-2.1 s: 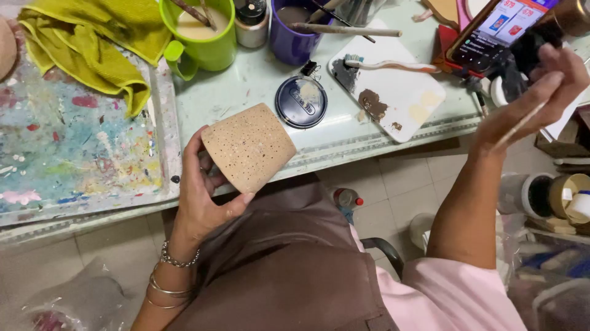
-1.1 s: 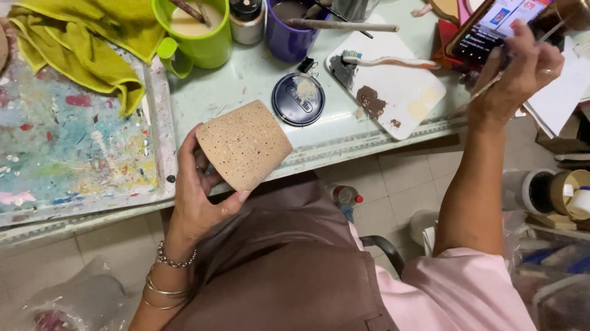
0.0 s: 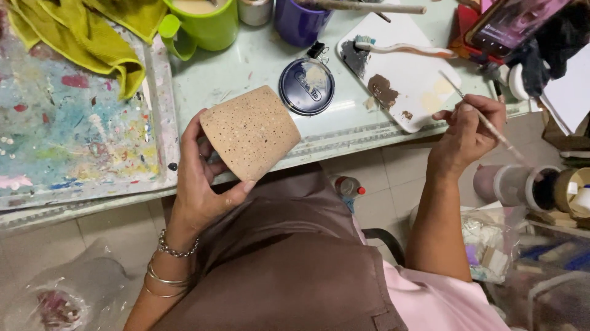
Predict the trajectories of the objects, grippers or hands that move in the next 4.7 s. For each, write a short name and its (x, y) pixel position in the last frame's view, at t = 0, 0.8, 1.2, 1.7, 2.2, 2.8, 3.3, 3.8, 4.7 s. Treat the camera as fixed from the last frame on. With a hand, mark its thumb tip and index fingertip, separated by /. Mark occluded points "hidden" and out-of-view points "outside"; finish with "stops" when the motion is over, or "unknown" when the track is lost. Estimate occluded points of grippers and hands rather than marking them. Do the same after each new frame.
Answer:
thin pink and white paintbrush: (482, 118) (436, 125) (436, 125) (436, 124) hidden hidden hidden (454, 159) (369, 173)
left hand: (250, 183)/(206, 113) (251, 180)/(205, 112) (251, 183)/(204, 113) (250, 183)/(205, 113) (249, 182)/(205, 114) (249, 188)/(199, 116) (248, 187)/(198, 115) (246, 189)/(195, 119) (242, 192)/(198, 116)
right hand: (470, 107)/(470, 104) (414, 108)/(417, 110) (411, 108)/(413, 109) (415, 108)/(417, 109) (480, 45)/(562, 48) (478, 44)/(485, 48) unknown

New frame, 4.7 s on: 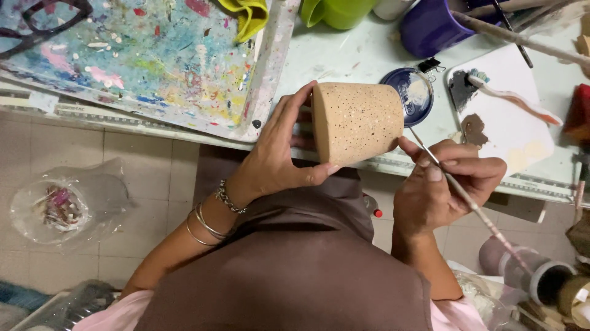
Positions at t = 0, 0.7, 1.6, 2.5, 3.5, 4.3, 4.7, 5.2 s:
thin pink and white paintbrush: (470, 202) (452, 203) (446, 203) (445, 202) (423, 210) (414, 216) stops
right hand: (434, 166)/(457, 168) (411, 171)/(430, 174) (407, 171)/(424, 175) (407, 168)/(424, 175) (383, 176)/(400, 181) (375, 182)/(390, 186) stops

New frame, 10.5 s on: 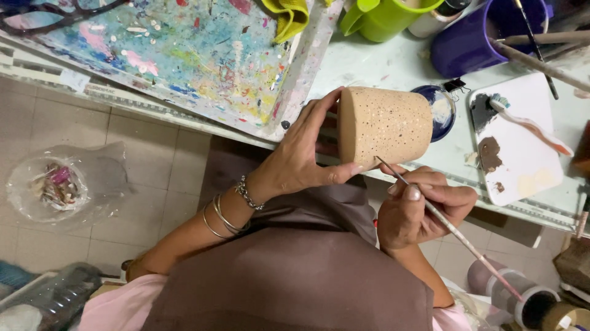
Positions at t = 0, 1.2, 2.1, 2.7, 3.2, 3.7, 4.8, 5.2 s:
thin pink and white paintbrush: (449, 227) (450, 228) (462, 228) (461, 226) (471, 228) stops
right hand: (416, 187)/(429, 192) (415, 186)/(427, 194) (429, 184)/(440, 190) (427, 182)/(441, 190) (436, 183)/(451, 190) stops

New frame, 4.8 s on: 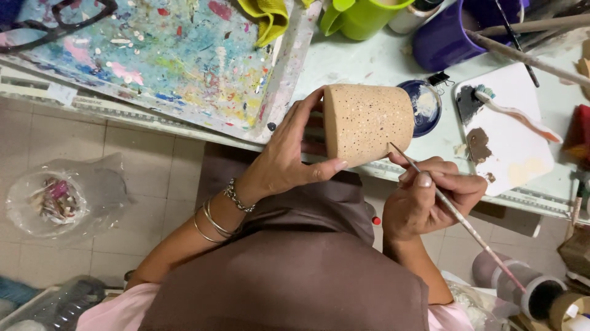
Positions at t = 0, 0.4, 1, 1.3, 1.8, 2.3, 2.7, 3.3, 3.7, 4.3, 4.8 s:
thin pink and white paintbrush: (457, 216) (456, 214) (458, 216) (459, 219) (467, 228) (457, 216) (449, 212) (447, 190) (502, 209) (517, 200) (513, 196)
left hand: (340, 166)/(323, 87) (340, 166)/(323, 87) (340, 166)/(322, 88) (345, 174)/(326, 87) (344, 171)/(329, 88) (347, 172)/(333, 87) (347, 180)/(334, 87) (346, 183)/(333, 90) (340, 177)/(328, 93) (339, 177)/(328, 96) (341, 176)/(330, 99)
right hand: (426, 175)/(439, 181) (422, 175)/(437, 181) (425, 175)/(440, 181) (432, 180)/(447, 184) (449, 190)/(463, 194) (445, 179)/(458, 183) (439, 180)/(451, 183) (440, 164)/(448, 165) (493, 171)/(499, 175) (499, 167)/(502, 171) (498, 165)/(502, 168)

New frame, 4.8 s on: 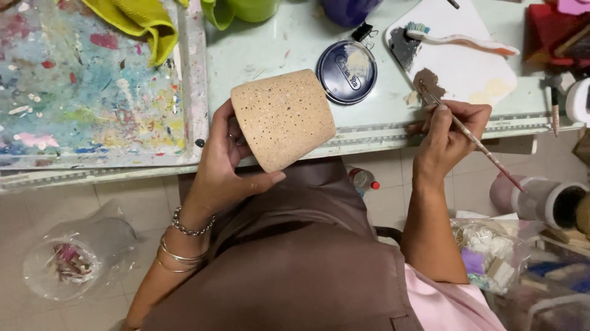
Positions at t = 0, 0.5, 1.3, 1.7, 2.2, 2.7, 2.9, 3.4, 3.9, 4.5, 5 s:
thin pink and white paintbrush: (471, 136) (444, 179) (400, 199) (402, 196) (396, 199) (395, 204) (397, 203) (399, 201) (405, 203) (406, 199) (409, 204)
right hand: (448, 108)/(452, 110) (417, 144)/(426, 137) (345, 156)/(363, 161) (346, 155)/(366, 158) (347, 161)/(368, 162) (339, 163)/(359, 166) (339, 161)/(361, 165) (338, 158)/(358, 163) (354, 161)/(372, 161) (347, 148)/(365, 155) (359, 158)/(375, 160)

